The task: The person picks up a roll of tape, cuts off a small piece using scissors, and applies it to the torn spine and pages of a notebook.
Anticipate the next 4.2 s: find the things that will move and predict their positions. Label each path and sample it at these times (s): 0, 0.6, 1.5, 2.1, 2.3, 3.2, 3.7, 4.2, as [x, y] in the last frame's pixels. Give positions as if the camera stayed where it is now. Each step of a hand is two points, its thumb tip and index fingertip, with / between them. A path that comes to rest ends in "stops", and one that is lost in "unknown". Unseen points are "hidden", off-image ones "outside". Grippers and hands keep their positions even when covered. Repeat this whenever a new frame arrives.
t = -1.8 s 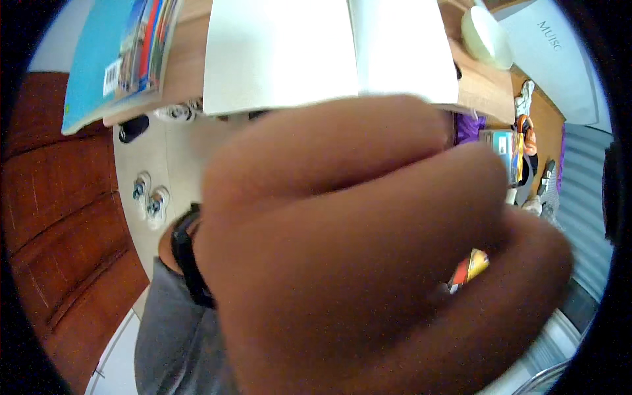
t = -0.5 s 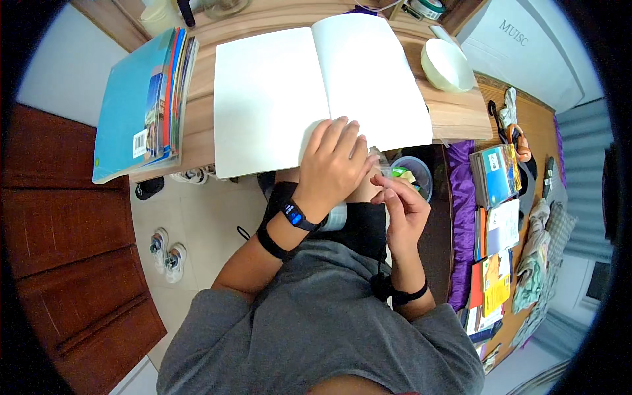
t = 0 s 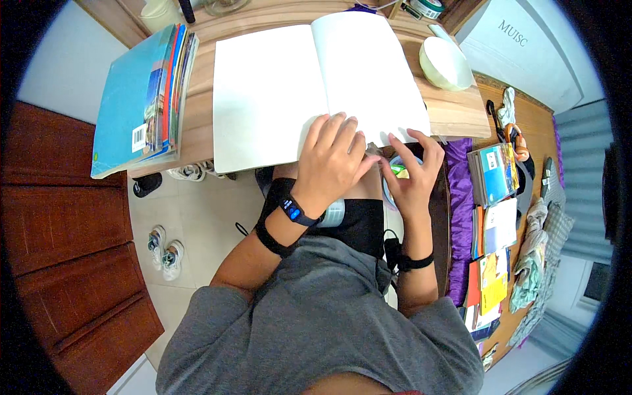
small piece of clear tape: [374, 151] [374, 150] [371, 140] [372, 130] stops
left hand: [370, 157]/[360, 136] [363, 155]/[360, 136] [365, 156]/[351, 150] [365, 153]/[351, 151] [366, 154]/[353, 154] [377, 149]/[381, 153] [375, 145]/[381, 151] [373, 145]/[380, 152]
right hand: [389, 159]/[392, 138] [380, 153]/[385, 145] [375, 139]/[386, 138] [375, 133]/[379, 129] stops

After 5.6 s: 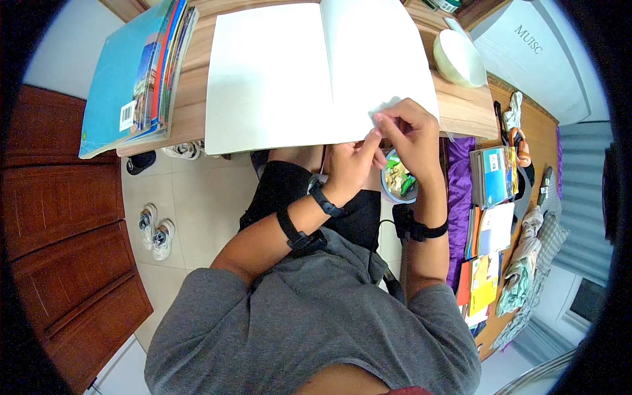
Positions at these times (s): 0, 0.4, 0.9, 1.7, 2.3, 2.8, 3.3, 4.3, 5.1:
small piece of clear tape: [376, 118] [376, 117] [381, 114] [381, 112] [380, 110] [379, 112] [384, 105] hidden hidden
left hand: [378, 130]/[383, 135] [378, 130]/[381, 133] [380, 132]/[383, 136] [377, 130]/[385, 144] [383, 129]/[386, 136] [380, 126]/[383, 132] [379, 127]/[384, 142] [374, 131]/[384, 145] [393, 189]/[394, 195]
right hand: [379, 119]/[383, 117] [379, 118]/[383, 116] [383, 121]/[384, 117] [384, 116]/[385, 110] [383, 115]/[383, 109] [381, 115]/[382, 109] [383, 110]/[388, 107] [367, 103]/[398, 95] [395, 74]/[414, 88]

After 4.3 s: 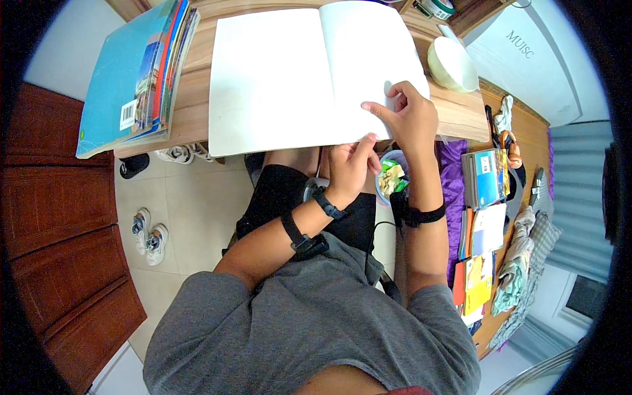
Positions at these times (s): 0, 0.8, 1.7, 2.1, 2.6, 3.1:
black smartphone: hidden hidden hidden hidden [195, 55] [343, 134]
left hand: [370, 134]/[379, 148] [389, 191]/[389, 196] [152, 104]/[129, 91] [155, 102]/[125, 87] [47, 129]/outside [255, 76]/[377, 75]
right hand: [364, 107]/[393, 99] [390, 80]/[408, 93] unknown

